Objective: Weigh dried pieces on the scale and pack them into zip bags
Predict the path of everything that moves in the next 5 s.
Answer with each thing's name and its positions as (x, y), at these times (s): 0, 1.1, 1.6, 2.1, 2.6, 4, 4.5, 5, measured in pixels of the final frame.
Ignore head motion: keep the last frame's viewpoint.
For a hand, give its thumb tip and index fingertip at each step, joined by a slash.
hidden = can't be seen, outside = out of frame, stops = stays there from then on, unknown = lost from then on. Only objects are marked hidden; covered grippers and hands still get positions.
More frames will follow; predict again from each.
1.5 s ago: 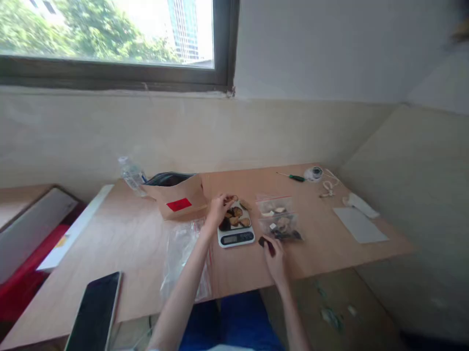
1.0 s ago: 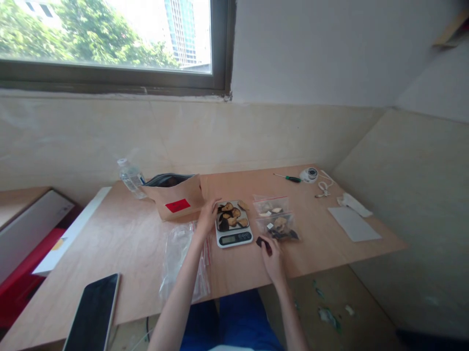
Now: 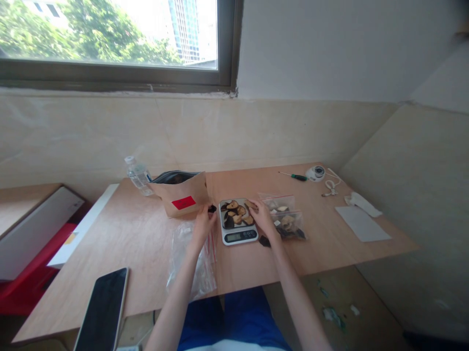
clear zip bag with red seal: (191, 258) (191, 258) (191, 258) (191, 258) (191, 258) (196, 256) (198, 251) (201, 249)
dark oblong dried piece: (264, 241) (264, 241) (268, 237) (244, 203) stops
dark chunky dried piece: (212, 209) (257, 265) (255, 264) (257, 265) (263, 257) (269, 257) stops
tan dried slice: (251, 205) (281, 244) (286, 249) (292, 255) stops
left hand: (215, 213)/(215, 206) (256, 273)/(262, 260) (250, 272)/(259, 261) (249, 272)/(258, 262) (263, 265)/(265, 248) (198, 253)/(198, 254) (199, 237)/(198, 243) (202, 229)/(201, 236)
right hand: (252, 207)/(248, 201) (280, 248)/(278, 237) (264, 237)/(263, 231) (246, 202)/(245, 203) (279, 246)/(274, 242) (211, 253)/(212, 249) (230, 218)/(246, 209) (243, 217)/(244, 213)

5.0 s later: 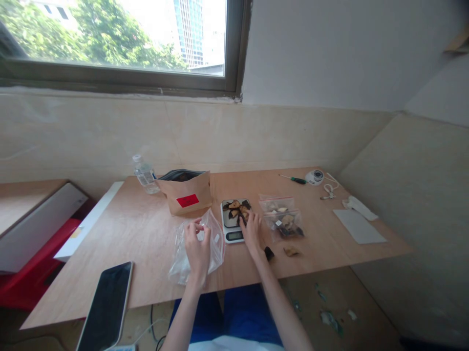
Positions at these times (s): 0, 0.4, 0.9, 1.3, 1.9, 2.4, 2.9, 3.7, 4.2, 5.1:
clear zip bag with red seal: (204, 244) (206, 243) (207, 242) (207, 241) (209, 242) (214, 240) (214, 242) (211, 240) (213, 240) (214, 234)
handful of tan and dark dried slices: (243, 217) (243, 217) (243, 217) (244, 215) (223, 227) (223, 225) (218, 230) (210, 238) (212, 238) hidden
handful of brown dried slices: (237, 206) (237, 206) (237, 206) (237, 206) (237, 206) (237, 206) (237, 206) (238, 209) (240, 206) (211, 222)
right hand: (243, 216)/(245, 213) (246, 214)/(245, 212) (241, 215)/(243, 213) (242, 211)/(244, 212) (220, 225)/(218, 220) (219, 222)/(217, 215) (215, 215)/(216, 221) (233, 212)/(237, 203) (238, 204)/(239, 202) (217, 210)/(212, 214)

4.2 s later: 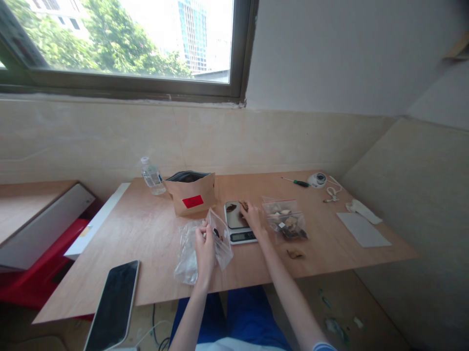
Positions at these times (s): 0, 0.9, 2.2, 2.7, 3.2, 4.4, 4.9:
clear zip bag with red seal: (218, 241) (218, 235) (215, 233) (212, 226) (234, 230) (238, 232) (238, 231)
handful of brown dried slices: (243, 208) (216, 223) (214, 227) hidden hidden hidden hidden
left hand: (209, 226)/(210, 234) (207, 225)/(210, 232) (206, 220)/(206, 228) (201, 218)/(202, 227) (212, 219)/(216, 219) (210, 222)/(211, 223) (208, 222)/(208, 223)
right hand: (242, 206)/(243, 205) (223, 211)/(217, 215) (230, 206)/(228, 203) (222, 232)/(222, 220) (252, 217)/(243, 220) (264, 220)/(253, 222) (263, 220)/(259, 220)

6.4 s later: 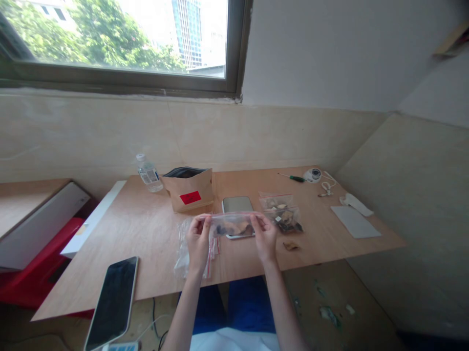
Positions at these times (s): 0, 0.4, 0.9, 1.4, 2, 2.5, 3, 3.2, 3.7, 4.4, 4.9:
clear zip bag with red seal: (232, 226) (229, 228) (232, 231) (231, 233) (228, 240) stops
left hand: (210, 217)/(211, 220) (209, 217)/(212, 221) (218, 223)/(218, 226) (216, 225)/(216, 226) (216, 235)/(215, 234) (214, 234)/(213, 238) (217, 235)/(216, 234) (218, 234)/(217, 232) (227, 237)/(229, 236) stops
right hand: (252, 216)/(249, 215) (245, 221)/(242, 220) (246, 221)/(243, 222) (244, 226)/(242, 224) (238, 234)/(237, 234) (240, 232)/(237, 231) (242, 229)/(240, 233) (242, 230)/(240, 231) (234, 237)/(232, 235) (234, 232)/(232, 233) (235, 231)/(233, 234)

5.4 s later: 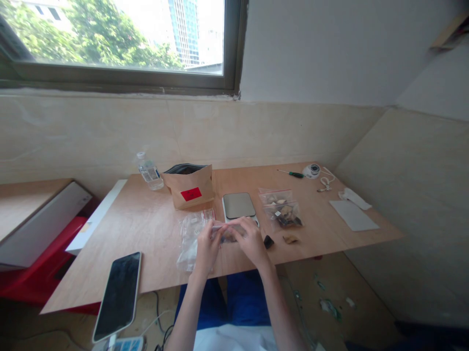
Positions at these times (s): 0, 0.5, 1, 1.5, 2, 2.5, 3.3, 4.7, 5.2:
clear zip bag with red seal: (229, 233) (230, 235) (231, 235) (231, 232) (231, 231) (286, 212) (282, 206) (284, 209) (284, 209)
dark chunky dried piece: (269, 242) (269, 242) (269, 242) (269, 242) (269, 242) (269, 242) (269, 242) (267, 245) (250, 210)
left hand: (225, 226)/(224, 230) (225, 230)/(226, 232) (227, 228)/(227, 228) (222, 227)/(223, 228) (206, 220)/(214, 225) (218, 220)/(227, 228) (221, 223)/(228, 230) (206, 225)/(212, 232) (201, 223)/(208, 227)
right hand: (229, 228)/(227, 227) (233, 225)/(231, 230) (236, 225)/(232, 232) (240, 226)/(235, 228) (248, 221)/(246, 223) (306, 199)/(302, 202) (277, 201)/(286, 197) (265, 244)/(264, 235) (247, 211)/(249, 201)

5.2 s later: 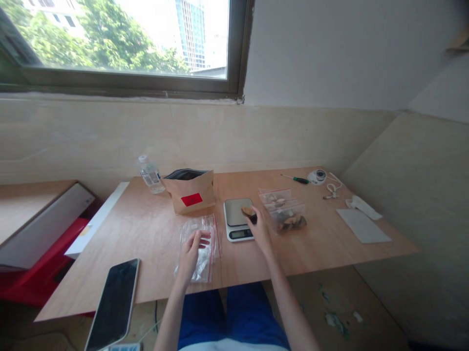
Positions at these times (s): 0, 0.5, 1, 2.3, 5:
kraft paper pouch with red label: (190, 192) (190, 192) (184, 209) (203, 217) (203, 215)
left hand: (201, 231)/(208, 235) (162, 179)/(150, 174) (179, 202)/(170, 201) (200, 225)/(199, 224) (204, 229)/(204, 226)
right hand: (249, 218)/(251, 208) (257, 237)/(252, 230) (211, 250)/(205, 230) unknown

